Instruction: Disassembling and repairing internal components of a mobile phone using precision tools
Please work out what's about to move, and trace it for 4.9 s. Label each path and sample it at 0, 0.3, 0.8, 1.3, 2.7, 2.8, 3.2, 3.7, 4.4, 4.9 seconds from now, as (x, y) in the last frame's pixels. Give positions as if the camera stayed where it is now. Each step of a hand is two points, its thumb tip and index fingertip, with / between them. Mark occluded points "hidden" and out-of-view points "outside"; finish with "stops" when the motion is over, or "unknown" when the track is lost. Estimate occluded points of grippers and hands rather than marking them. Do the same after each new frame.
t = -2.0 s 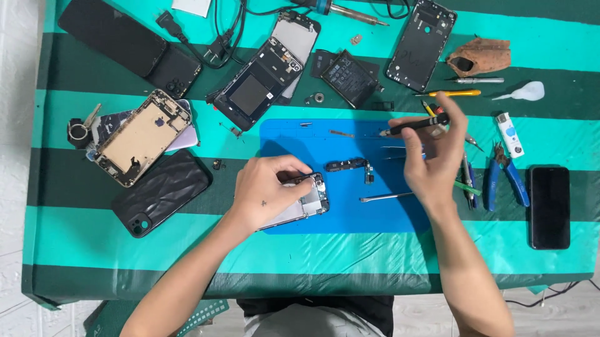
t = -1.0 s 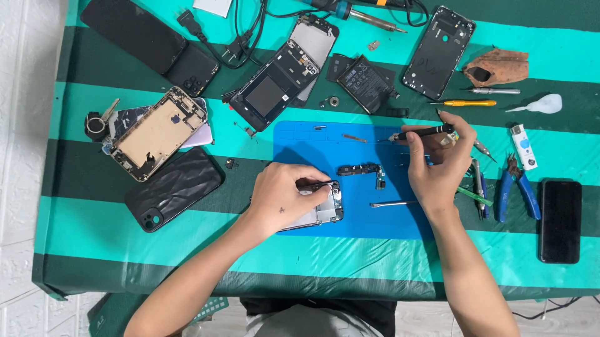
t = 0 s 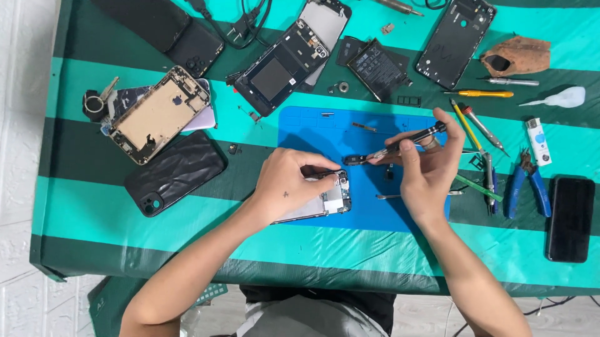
black precision screwdriver: (406, 142) (392, 153) (383, 155) (381, 155) (375, 169) (373, 171) (369, 172) (339, 184) (343, 184) (345, 182)
left hand: (333, 175)/(339, 165) (330, 178)/(340, 169) (330, 177)/(340, 168) (330, 178)/(339, 169) (332, 178)/(338, 171) (330, 178)/(337, 170) (331, 178)/(335, 171) (331, 176)/(332, 170) stops
right hand: (405, 141)/(437, 110) (389, 154)/(421, 123) (381, 156)/(409, 126) (378, 158)/(405, 126) (373, 172)/(400, 146) (371, 171)/(397, 147) (367, 172)/(389, 149) (336, 181)/(330, 182) (334, 185)/(337, 182) (346, 182)/(341, 179)

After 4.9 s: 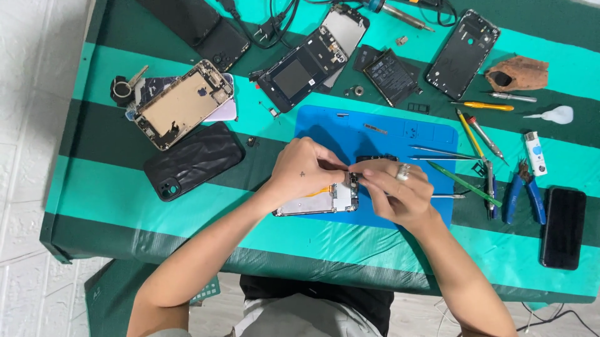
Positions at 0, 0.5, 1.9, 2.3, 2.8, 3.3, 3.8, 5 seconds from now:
black precision screwdriver: (363, 173) (360, 175) (362, 179) (361, 176) (357, 180) (358, 183) (460, 120) (411, 154)
opened phone with exposed circuit board and orange flex cable: (316, 194) (315, 194) (313, 200) (314, 200) (312, 200) (312, 200) (324, 194) (329, 179)
left hand: (350, 172)/(343, 170) (346, 174)/(345, 169) (345, 178)/(345, 178) (345, 180)/(345, 177) (342, 178)/(341, 178) (344, 178)/(341, 177) (349, 173)/(353, 174) (378, 183)/(385, 173)
right hand: (363, 174)/(360, 170) (351, 177)/(360, 173) (369, 201)/(354, 194) (358, 181)/(359, 182) (357, 181)/(360, 181) (360, 182)/(362, 180) (460, 115)/(490, 94) (422, 149)/(439, 121)

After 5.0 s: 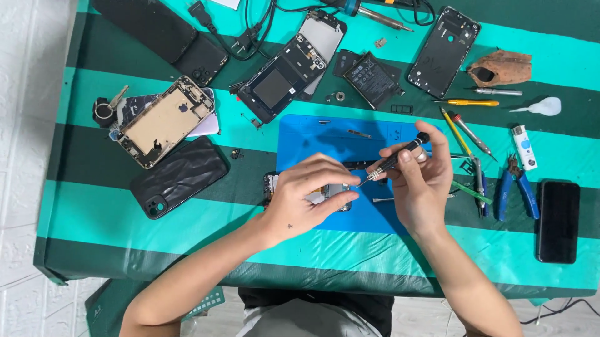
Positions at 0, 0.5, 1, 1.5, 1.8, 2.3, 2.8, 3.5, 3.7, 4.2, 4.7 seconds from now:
black precision screwdriver: (395, 158) (404, 164) (385, 165) (388, 161) (402, 155) (370, 164) (365, 168) (360, 171) (359, 171) (355, 174) (354, 176)
left hand: (358, 192)/(363, 182) (355, 184)/(357, 186) (350, 180)/(355, 180) (353, 182)/(355, 169) (349, 208)/(341, 168) (334, 221)/(329, 177) (334, 220)/(332, 177) (321, 224)/(329, 177) (321, 223)/(330, 177) (321, 224)/(330, 176) (315, 225)/(326, 166)
right hand: (404, 153)/(420, 124) (409, 161)/(436, 136) (397, 160)/(406, 139) (389, 167)/(416, 129) (385, 161)/(439, 122) (363, 168)/(391, 139) (358, 172)/(380, 148) (351, 173)/(368, 153) (352, 174)/(367, 154) (349, 178)/(354, 163) (349, 182)/(358, 169)

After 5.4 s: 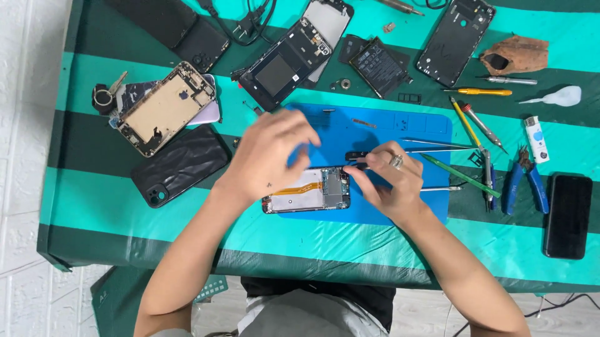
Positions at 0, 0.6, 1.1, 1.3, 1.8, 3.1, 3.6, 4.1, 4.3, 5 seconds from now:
black precision screwdriver: (361, 166) (354, 168) (356, 166) (355, 167) (355, 166) (394, 135) (381, 134) (376, 135) (386, 133) (382, 145)
left hand: (304, 149)/(314, 147) (325, 213)/(331, 162) (324, 212)/(330, 163) (324, 213)/(330, 163) (323, 213)/(330, 164) (330, 211)/(335, 170) (322, 161)/(315, 147) (313, 149)/(315, 142) (316, 143)/(320, 132) (327, 145)/(329, 147)
right hand: (349, 166)/(365, 155) (345, 171)/(354, 160) (346, 169)/(360, 156) (350, 170)/(351, 159) (350, 168)/(354, 157) (383, 136)/(395, 130) (368, 136)/(374, 126) (364, 137)/(370, 128) (375, 139)/(384, 129) (370, 150)/(378, 140)

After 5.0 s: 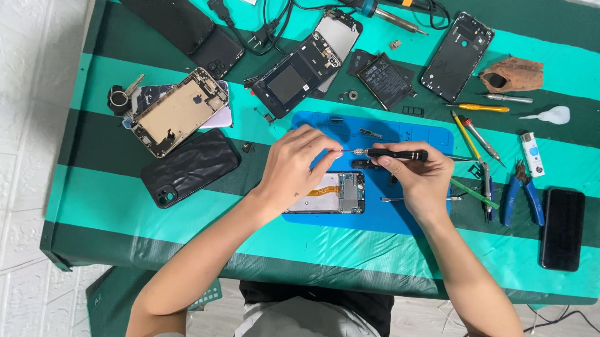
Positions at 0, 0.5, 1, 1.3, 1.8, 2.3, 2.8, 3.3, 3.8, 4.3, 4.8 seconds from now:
black precision screwdriver: (388, 154) (379, 162) (388, 156) (382, 156) (384, 155) (371, 154) (372, 148) stops
left hand: (337, 150)/(340, 153) (332, 153)/(327, 160) (330, 149)/(327, 156) (332, 149)/(327, 156) (321, 147)/(318, 153) (328, 150)/(327, 152) (337, 186)/(333, 184) (328, 199)/(337, 191) (327, 197)/(334, 193) (337, 189)/(336, 191) (336, 194)/(334, 193)
right hand: (377, 158)/(385, 148) (367, 164)/(376, 155) (377, 158)/(384, 151) (372, 160)/(380, 151) (372, 158)/(384, 151) (369, 151)/(367, 153) (350, 228)/(359, 198) (353, 221)/(355, 196) (355, 221)/(357, 198) (357, 214)/(358, 197) (358, 212)/(358, 198)

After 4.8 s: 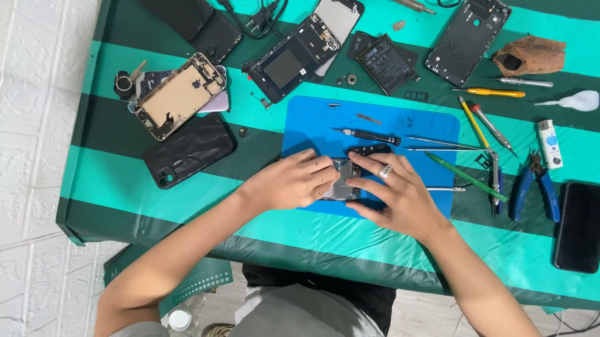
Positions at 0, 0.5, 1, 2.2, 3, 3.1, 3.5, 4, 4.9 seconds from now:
opened phone with exposed circuit board and orange flex cable: (320, 179) (318, 178) (318, 181) (317, 180) (320, 178) (320, 178) (319, 170) (335, 162) (337, 163)
left hand: (328, 181)/(326, 180) (325, 176)/(327, 178) (335, 174)/(335, 171) (335, 172)/(336, 167) (331, 210)/(343, 161) (332, 205)/(344, 160) (333, 194)/(345, 153) (359, 173)/(366, 140) (365, 174)/(364, 139)
right hand: (349, 200)/(349, 185) (348, 200)/(349, 187) (347, 201)/(349, 187) (357, 198)/(354, 192) (350, 199)/(351, 191) (350, 196)/(351, 196) (353, 190)/(360, 159) (374, 190)/(388, 156) (371, 184)/(385, 163)

